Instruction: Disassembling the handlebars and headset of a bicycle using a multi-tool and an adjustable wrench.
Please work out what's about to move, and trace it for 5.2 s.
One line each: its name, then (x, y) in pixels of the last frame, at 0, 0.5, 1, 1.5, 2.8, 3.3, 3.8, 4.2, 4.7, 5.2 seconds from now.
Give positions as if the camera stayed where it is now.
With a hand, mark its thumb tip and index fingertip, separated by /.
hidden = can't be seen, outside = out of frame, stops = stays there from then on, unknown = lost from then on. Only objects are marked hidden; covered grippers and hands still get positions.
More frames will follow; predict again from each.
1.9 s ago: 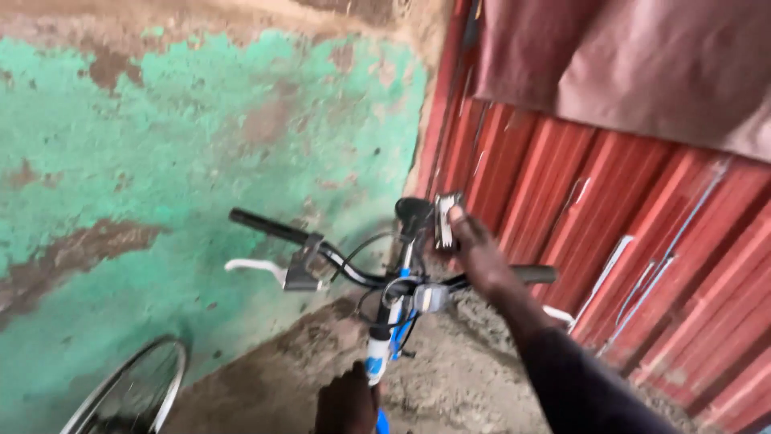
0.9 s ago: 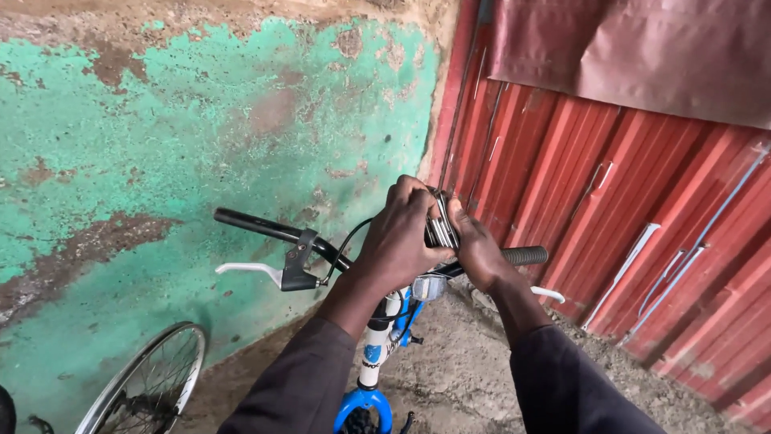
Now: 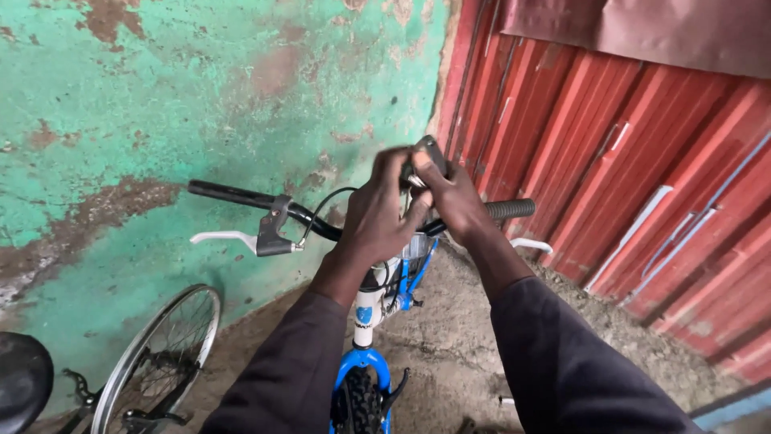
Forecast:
folding multi-tool: (425, 163) (431, 170) (542, 387) (498, 409) (550, 415) (523, 408) (482, 415) (476, 408) (473, 412) (490, 397)
black handlebar with brake levers: (361, 235) (361, 235) (367, 234) (402, 240) (504, 273) stops
blue and white bicycle: (378, 295) (378, 295) (379, 291) (403, 307) (457, 303) stops
left hand: (430, 191)/(414, 155) (426, 208)/(420, 195) (416, 216)/(402, 224) (455, 225)/(439, 233) outside/(560, 376) outside/(534, 379) (486, 383)/(476, 379) (439, 357)/(454, 395) (438, 367)/(454, 407) (480, 385)/(466, 396)
right hand: (420, 146)/(420, 166) (418, 150)/(422, 169) (557, 374)/(519, 373) (494, 394)/(479, 395) (586, 403)/(535, 399) (548, 395)/(509, 396) (479, 406)/(464, 400) (472, 405)/(481, 406) (501, 390)/(490, 416) (516, 379)/(500, 397)

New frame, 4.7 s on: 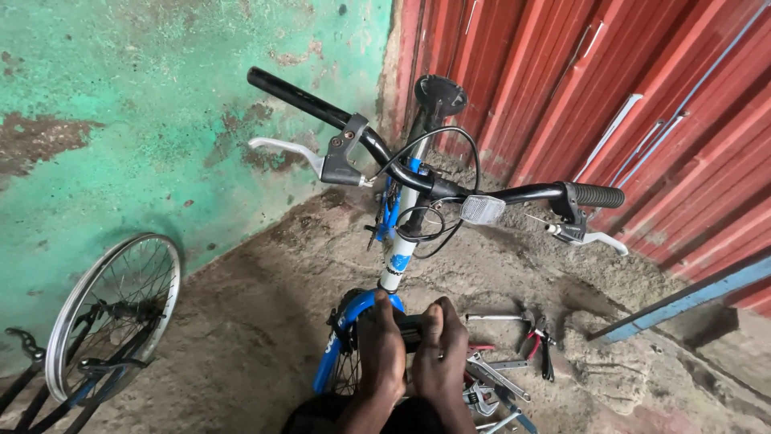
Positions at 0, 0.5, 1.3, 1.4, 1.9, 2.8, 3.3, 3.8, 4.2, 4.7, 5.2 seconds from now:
folding multi-tool: (412, 328) (429, 313) (441, 301) (441, 301) (444, 300) (441, 302) (616, 323) (438, 304) (417, 307) (425, 312) (424, 332)
left hand: (379, 289)/(395, 325) (416, 302)/(408, 314) (422, 311)/(421, 299) (419, 309)/(421, 301) (414, 301)/(413, 304) (418, 312)/(425, 311) (401, 293)/(416, 291) (431, 308)/(442, 302) (404, 296)/(427, 289) (417, 302)/(423, 294) (415, 311)/(442, 293)
right hand: (436, 304)/(428, 330) (453, 293)/(440, 312) (452, 309)/(455, 311) (453, 310)/(456, 310) (429, 310)/(461, 291) (433, 308)/(458, 285) (579, 299)/(604, 298) (439, 297)/(451, 294) (457, 299)/(423, 289) (450, 312)/(425, 294) (411, 333)/(423, 310)

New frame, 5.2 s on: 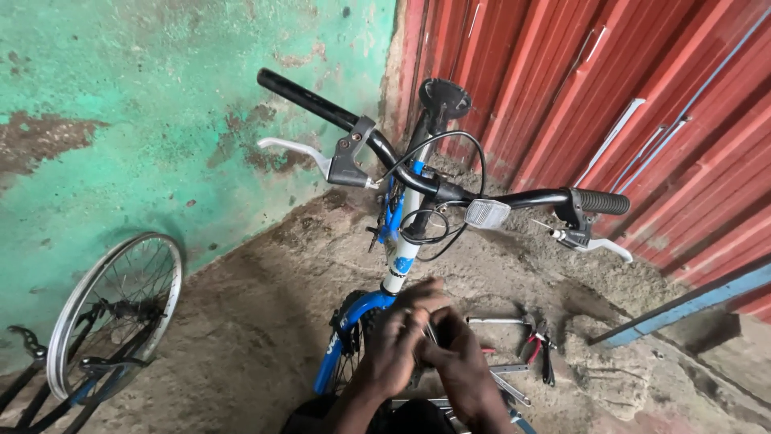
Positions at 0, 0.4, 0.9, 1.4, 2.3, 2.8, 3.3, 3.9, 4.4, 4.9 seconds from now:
folding multi-tool: (426, 332) (506, 329) (592, 205) (380, 135) (388, 151) (401, 146) (391, 146) (377, 146) (412, 137) (412, 149)
black handlebar with brake levers: (451, 192) (451, 192) (410, 176) (357, 176) (353, 179) (391, 187) (368, 189) (352, 180) (379, 188) (375, 191)
blue and white bicycle: (407, 229) (407, 229) (400, 156) (343, 183) (325, 193) (343, 211) (333, 203) (331, 183) (341, 195) (335, 201)
left hand: (418, 310)/(444, 293) (417, 204)/(404, 187) (400, 169)/(403, 179) (357, 169)/(365, 153) (365, 169)/(376, 160) (400, 173)/(405, 186) (366, 168)/(386, 172) (343, 172)/(372, 168) (367, 181)/(392, 177) (370, 176)/(389, 185)
right hand: (413, 332)/(425, 310) (528, 300)/(492, 284) (590, 181)/(560, 172) (372, 131)/(377, 147) (389, 157)/(393, 165) (401, 158)/(411, 168) (384, 162)/(370, 162) (366, 151)/(384, 162) (379, 148)/(402, 166) (392, 165)/(411, 177)

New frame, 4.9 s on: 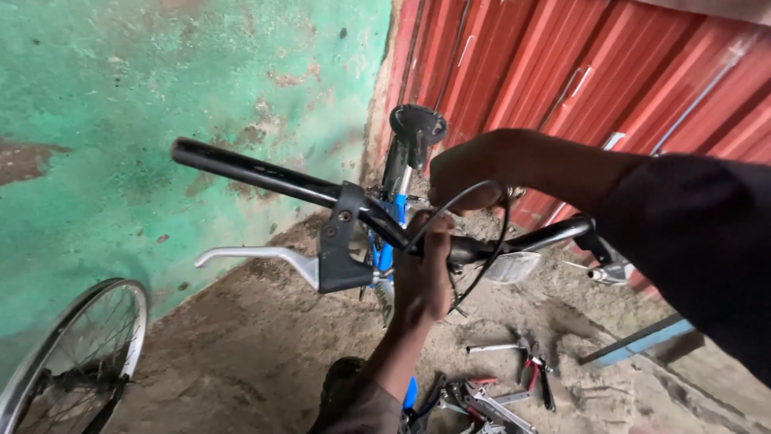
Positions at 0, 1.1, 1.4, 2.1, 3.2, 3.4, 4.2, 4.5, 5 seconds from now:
folding multi-tool: (476, 197) (446, 197) (434, 179) (427, 183) (407, 163) (486, 16) hidden hidden hidden
black handlebar with brake levers: (458, 248) (424, 249) (423, 247) (436, 252) (431, 247) (431, 252) (439, 257) (443, 258) (468, 257)
blue and white bicycle: (388, 253) (384, 239) (384, 234) (383, 246) (382, 241) (391, 253) (418, 313) (417, 299) (412, 292)
left hand: (441, 229)/(452, 235) (405, 215)/(436, 223) (404, 218)/(432, 219) (419, 228)/(432, 240) (409, 220)/(433, 220) (406, 223)/(432, 220) (428, 247)/(438, 222) (434, 365)/(386, 288) (408, 388)/(379, 388)
right hand: (455, 213)/(472, 225) (441, 216)/(426, 178) (441, 176)/(426, 174) (423, 235)/(388, 202) (421, 170)/(372, 167) (478, 103)/(444, 86) (477, 412)/(470, 381) (458, 301)/(444, 267) (485, 235)/(456, 240)

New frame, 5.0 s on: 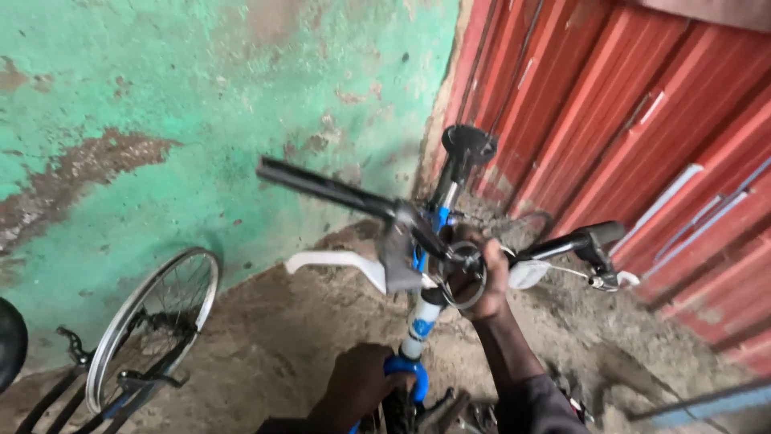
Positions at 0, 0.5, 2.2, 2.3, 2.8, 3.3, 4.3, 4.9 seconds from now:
black handlebar with brake levers: (467, 256) (491, 124) (454, 427) (454, 427) (454, 427) (454, 427) (454, 427) (452, 398)
blue and white bicycle: (429, 289) (431, 278) (434, 269) (432, 268) (433, 271) (468, 262) (438, 268) (430, 270)
left hand: (412, 374)/(386, 370) (418, 371)/(402, 360) (436, 329)/(423, 346) (435, 327)/(423, 346) (445, 352)/(430, 347) (477, 361)/(461, 346) (442, 338)/(431, 351) (439, 339)/(421, 344)
right hand: (488, 239)/(464, 241) (470, 127)/(487, 130) (493, 355)/(489, 358) (504, 337)/(495, 343) (457, 343)/(462, 333) (478, 277)/(482, 275) outside outside

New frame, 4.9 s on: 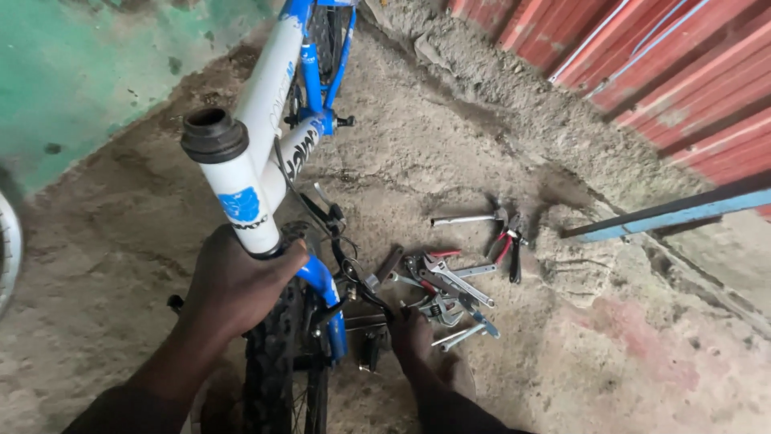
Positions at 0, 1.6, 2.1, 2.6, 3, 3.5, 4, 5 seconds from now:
black handlebar with brake levers: (358, 285) (335, 238) (335, 238) hidden hidden hidden hidden hidden
blue and white bicycle: (259, 127) (263, 113) (263, 109) (283, 92) (272, 69) (282, 97) (307, 130) (285, 142)
large adjustable wrench: (442, 310) (442, 306) (476, 281) (531, 240) (499, 126) (410, 182) (424, 230) (372, 225)
left hand: (300, 244)/(262, 263) (304, 236)/(270, 260) (306, 236)/(286, 254) (321, 225)/(308, 237) (316, 223)/(304, 224) (329, 234)/(312, 238) (349, 268)/(323, 266) (327, 282)/(304, 282)
right hand: (395, 307)/(402, 316) (407, 324)/(423, 311) unknown

